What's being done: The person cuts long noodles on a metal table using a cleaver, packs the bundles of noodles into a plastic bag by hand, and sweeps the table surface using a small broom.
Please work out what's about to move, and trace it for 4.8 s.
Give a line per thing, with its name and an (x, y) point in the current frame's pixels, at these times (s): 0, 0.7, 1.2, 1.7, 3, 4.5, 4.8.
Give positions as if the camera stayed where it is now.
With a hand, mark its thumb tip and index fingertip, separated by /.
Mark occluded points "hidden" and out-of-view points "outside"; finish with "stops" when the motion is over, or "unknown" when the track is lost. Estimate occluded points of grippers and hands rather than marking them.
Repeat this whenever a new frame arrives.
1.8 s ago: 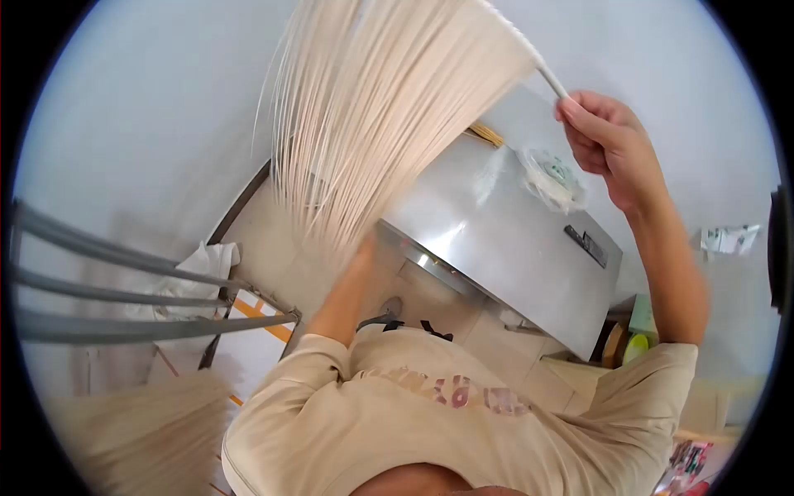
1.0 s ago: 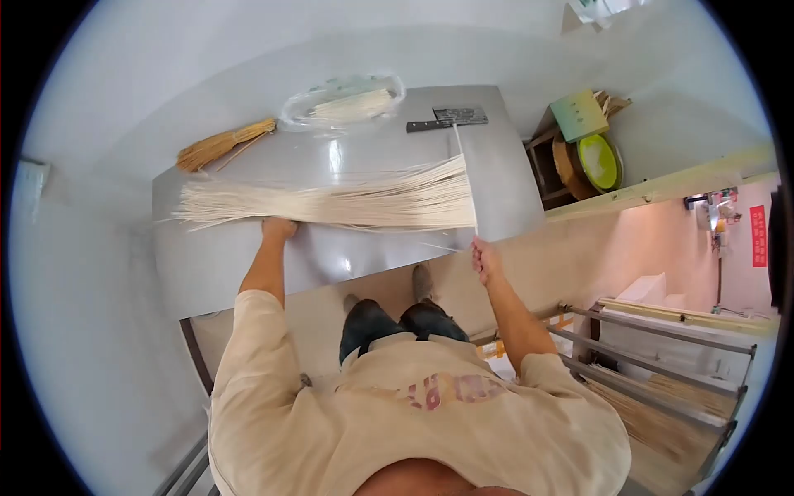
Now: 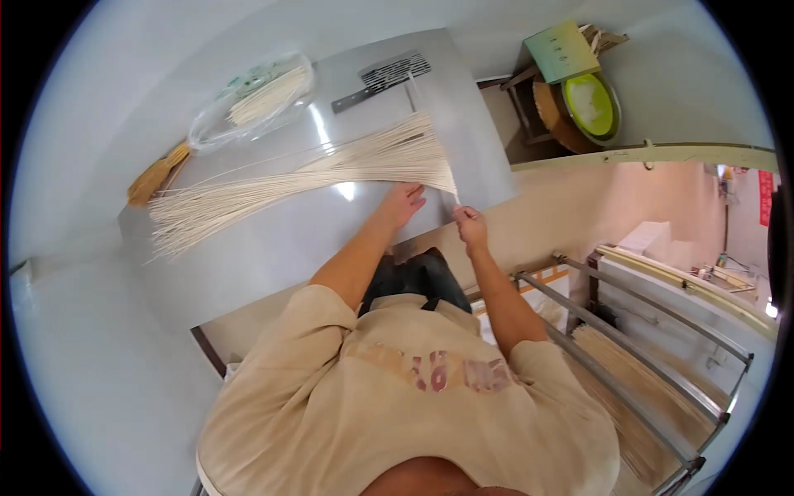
bunch of long noodles: (304, 181) (327, 161) (329, 160) (188, 327) stops
thin noodle hanging rod: (434, 139) (445, 125) (537, 278) hidden hidden hidden hidden
left hand: (417, 182)/(421, 180) (463, 170)/(467, 180) (465, 157)/(467, 170) (361, 301)/(359, 300) (366, 376)/(362, 375) (337, 407)/(328, 404) (348, 424)/(345, 424)
right hand: (455, 207)/(455, 216) (466, 189)/(459, 188) (534, 281)/(536, 294) (502, 158)/(504, 162) (303, 328)/(305, 323) (322, 423)/(324, 422) (317, 437)/(320, 434)

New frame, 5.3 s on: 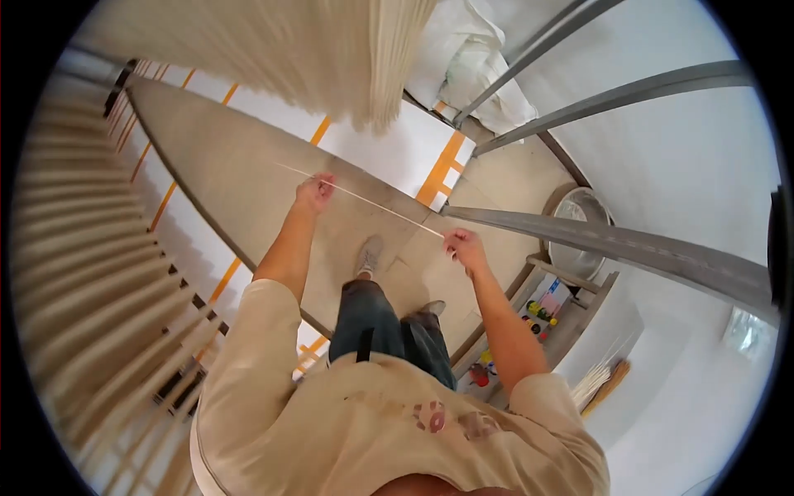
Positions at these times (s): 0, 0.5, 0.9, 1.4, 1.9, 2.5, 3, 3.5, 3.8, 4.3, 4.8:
bunch of long noodles: (589, 387) (589, 387) (589, 387) (589, 387) (589, 387) (589, 387) (504, 440) (504, 438) (504, 436) (504, 430) (506, 423)
cleaver with black handle: (489, 477) (489, 477) (489, 477) (489, 477) (489, 477) (487, 476) outside (440, 489) (452, 487) (456, 487) (461, 492)
left hand: (320, 173)/(325, 173) (340, 260)/(334, 238) (324, 290)/(331, 275) (473, 360)/(485, 349) (517, 443)/(526, 442) (500, 463)/(507, 465) (470, 484)/(481, 487) stops
right hand: (448, 239)/(444, 240) (446, 291)/(452, 288) (453, 419)/(444, 417) (409, 460)/(405, 456) (429, 471)/(425, 467) (501, 474)/(499, 472) outside (438, 495)/(435, 494) (446, 493)/(446, 493) (449, 495)/(450, 494) outside

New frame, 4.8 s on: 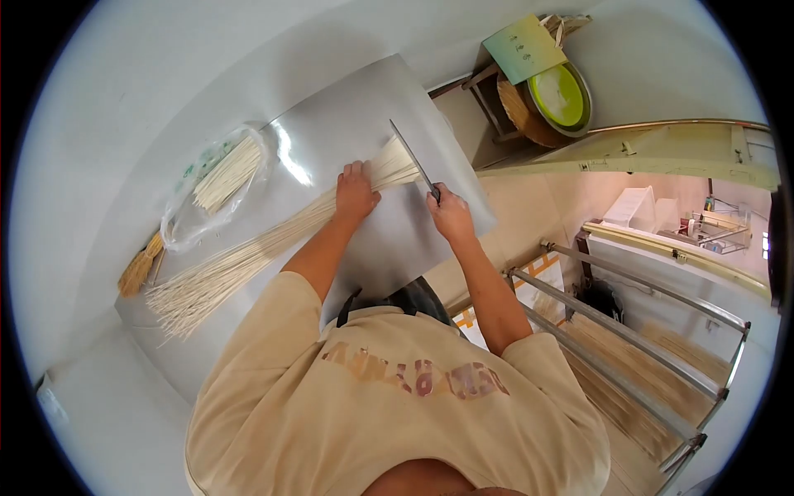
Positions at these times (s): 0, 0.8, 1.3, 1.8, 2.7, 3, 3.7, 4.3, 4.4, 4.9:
bunch of long noodles: (288, 233) (281, 237) (277, 236) (272, 239) (282, 242) (293, 234) (293, 234) (282, 229) (283, 229) (271, 238)
cleaver with black handle: (413, 157) (406, 157) (405, 158) (408, 160) (420, 170) (432, 174) (415, 165) (410, 167) (410, 166) (413, 160)
thin wooden measuring stick: (160, 266) (160, 266) (160, 266) (160, 266) (160, 266) (164, 252) (254, 213) (389, 171) (388, 170) (355, 190)
left hand: (375, 193)/(369, 163) (377, 192)/(371, 163) (376, 189)/(373, 165) (400, 143)/(390, 139) (199, 274)/(193, 270) (167, 260)/(165, 257) (224, 293)/(225, 284) (366, 186)/(369, 182) (366, 187)/(369, 182) (315, 191)/(309, 180)
right hand: (430, 195)/(436, 189) (432, 200)/(430, 193) (431, 199)/(432, 193) (424, 200)/(427, 196) (421, 210)/(428, 201) (420, 223)/(432, 212) (424, 200)/(430, 209) (426, 200)/(429, 192) stops

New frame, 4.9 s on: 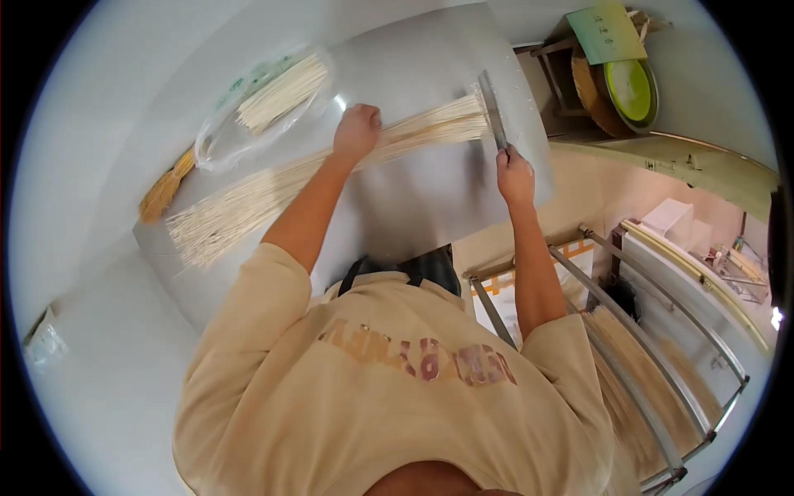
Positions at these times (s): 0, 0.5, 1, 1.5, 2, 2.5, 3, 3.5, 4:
bunch of long noodles: (316, 169) (309, 174) (271, 181) (271, 181) (271, 181) (264, 198) (265, 192) (241, 204) (244, 205)
cleaver with black handle: (493, 112) (392, 139) (389, 147) (390, 155) (461, 224) (400, 165) (388, 152) (368, 168) (287, 192)
thin wooden measuring stick: (428, 129) (432, 126) (434, 124) (434, 124) (418, 71) (340, 154) (339, 158) (322, 166) (322, 166)
left hand: (382, 123)/(376, 110) (379, 164)/(377, 133) (385, 115)/(379, 122) (383, 122)/(377, 125) (384, 87)/(384, 83) (305, 177)/(308, 172) (301, 173)/(303, 171) (278, 183)/(273, 161) (284, 206)/(277, 175)
right hand: (502, 151)/(503, 148) (405, 177)/(410, 179) (399, 179)/(405, 183) (399, 179)/(405, 183) (455, 258)/(459, 261) (408, 205)/(413, 203) (395, 188)/(403, 181) (366, 209)/(381, 202) (294, 221)/(306, 226)

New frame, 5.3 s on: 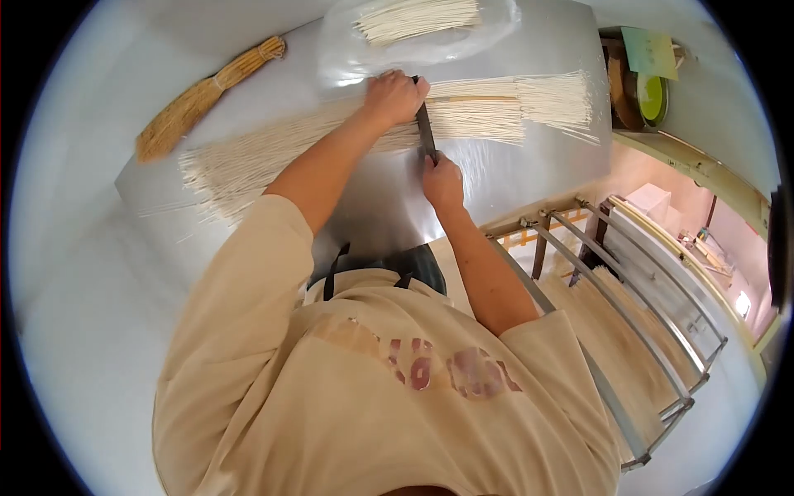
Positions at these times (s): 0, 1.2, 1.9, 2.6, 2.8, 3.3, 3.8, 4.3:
bunch of long noodles: (298, 143) (298, 143) (287, 151) (273, 169) (274, 169) (260, 178) (230, 197) (230, 197)
cleaver with black handle: (424, 124) (482, 157) (422, 135) (320, 160) (301, 159) (302, 161) (311, 168) (383, 232)
thin wooden measuring stick: (473, 98) (412, 113) (365, 129) stops
bundle of short noodles: (476, 114) (470, 99) (464, 87) stops
left hand: (422, 85)/(406, 89) (366, 138)/(364, 135) (320, 151)/(322, 147) (297, 195)/(279, 142) (294, 193)/(281, 144) (295, 163)/(284, 136) (293, 129)/(293, 129) (321, 149)/(323, 147)
right hand: (429, 158)/(432, 162) (478, 183)/(478, 194) (428, 175)/(434, 163) (327, 196)/(331, 205) (312, 194)/(323, 199) (311, 196)/(324, 198) (317, 197)/(327, 197) (378, 263)/(383, 267)

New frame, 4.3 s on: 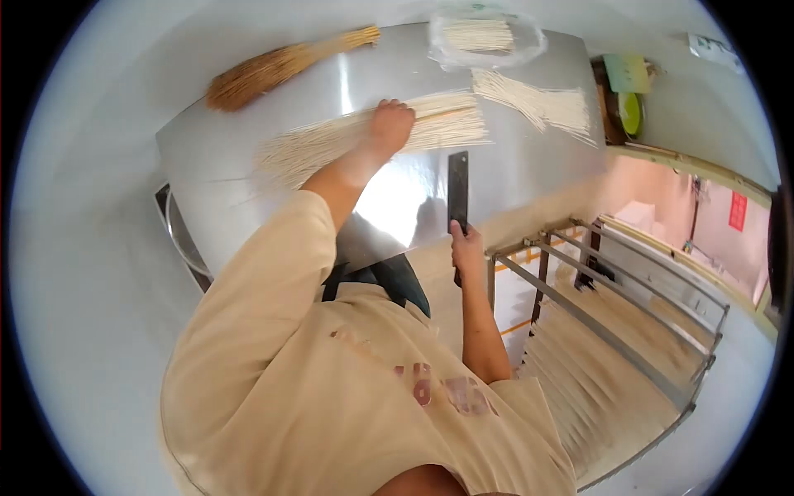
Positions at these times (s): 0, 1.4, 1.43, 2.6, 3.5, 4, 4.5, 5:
bunch of long noodles: (335, 143) (321, 153) (319, 153) (327, 150) stops
cleaver with black handle: (458, 196) (393, 136) (391, 136) (289, 167) (290, 171) (289, 170) (336, 204) (424, 174)
thin wooden measuring stick: (442, 113) (343, 142) stops
few loose noodle strands: (230, 187) (230, 187) (230, 187) hidden (232, 200) (229, 201) (211, 261) hidden
left hand: (408, 121)/(407, 121) (304, 157)/(303, 154) (303, 157)/(303, 154) (282, 132)/(278, 141) (219, 222)/(215, 206) (215, 228)/(211, 228) (207, 288)/(210, 293) (325, 211)/(320, 207)
right hand: (455, 223)/(453, 233) (399, 168)/(405, 160) (398, 168)/(404, 160) (294, 194)/(305, 194) (303, 206)/(309, 199) (302, 205)/(310, 203) (346, 239)/(351, 245) (430, 206)/(435, 207)

